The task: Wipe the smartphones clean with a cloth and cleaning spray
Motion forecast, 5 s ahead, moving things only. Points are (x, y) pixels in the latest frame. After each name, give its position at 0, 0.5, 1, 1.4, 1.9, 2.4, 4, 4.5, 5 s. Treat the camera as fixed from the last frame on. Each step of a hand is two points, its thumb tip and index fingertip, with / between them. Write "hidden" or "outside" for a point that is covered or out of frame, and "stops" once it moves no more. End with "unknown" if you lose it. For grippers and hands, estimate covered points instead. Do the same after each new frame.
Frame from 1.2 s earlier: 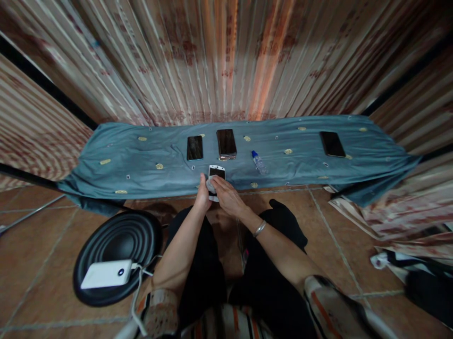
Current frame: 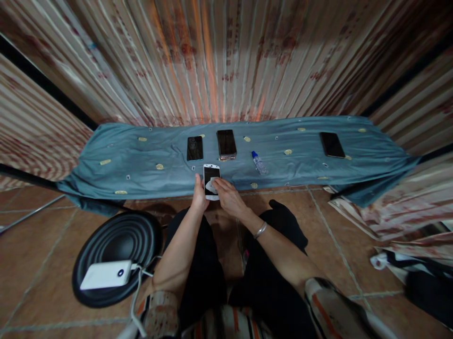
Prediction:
white smartphone: (212, 182) (212, 181) (212, 180) (213, 177) (213, 174) (213, 173) hidden hidden (212, 174)
right hand: (220, 192)/(210, 182) (222, 188)/(211, 178) (222, 187)/(212, 176) (221, 184)/(213, 174) (221, 183)/(212, 173) (222, 185)/(214, 176) (211, 186)/(202, 177) (212, 188)/(201, 180) (220, 188)/(209, 184)

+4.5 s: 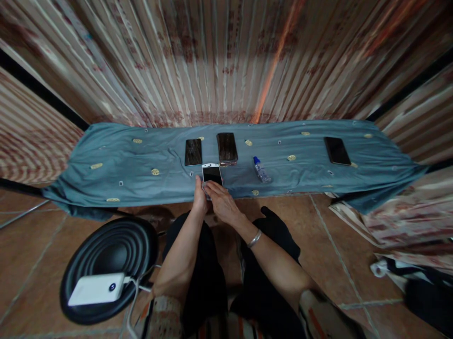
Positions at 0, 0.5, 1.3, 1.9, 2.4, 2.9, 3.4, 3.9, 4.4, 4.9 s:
small grey wiping cloth: (205, 188) (211, 195) (214, 196) (210, 195) (209, 188) (207, 185) (202, 191) (201, 190) (203, 191) (205, 190)
right hand: (211, 196)/(200, 188) (220, 196)/(208, 192) (222, 200)/(212, 192) (219, 200)/(211, 185) (217, 193)/(210, 181) (215, 189)/(208, 177) (207, 199)/(199, 189) (205, 197)/(199, 187) (207, 200)/(203, 187) (209, 196)/(206, 185)

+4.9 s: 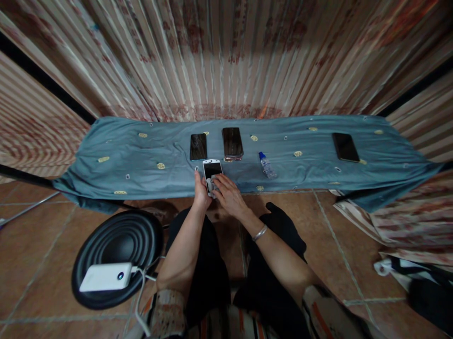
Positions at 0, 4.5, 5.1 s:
small grey wiping cloth: (210, 185) (212, 174) (207, 179)
right hand: (214, 190)/(211, 179) (216, 179)/(215, 170) (210, 190)/(207, 179)

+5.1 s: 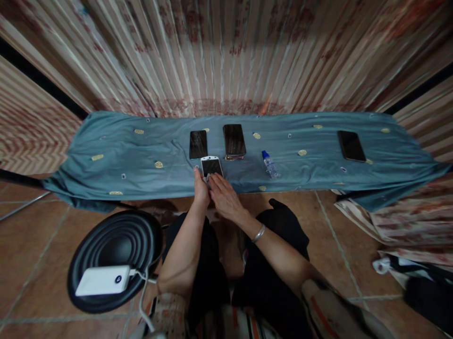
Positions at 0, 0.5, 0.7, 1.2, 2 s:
right hand: (211, 191)/(207, 179) (215, 191)/(212, 178) (211, 192)/(208, 179) (217, 188)/(213, 176) (217, 187)/(216, 174)

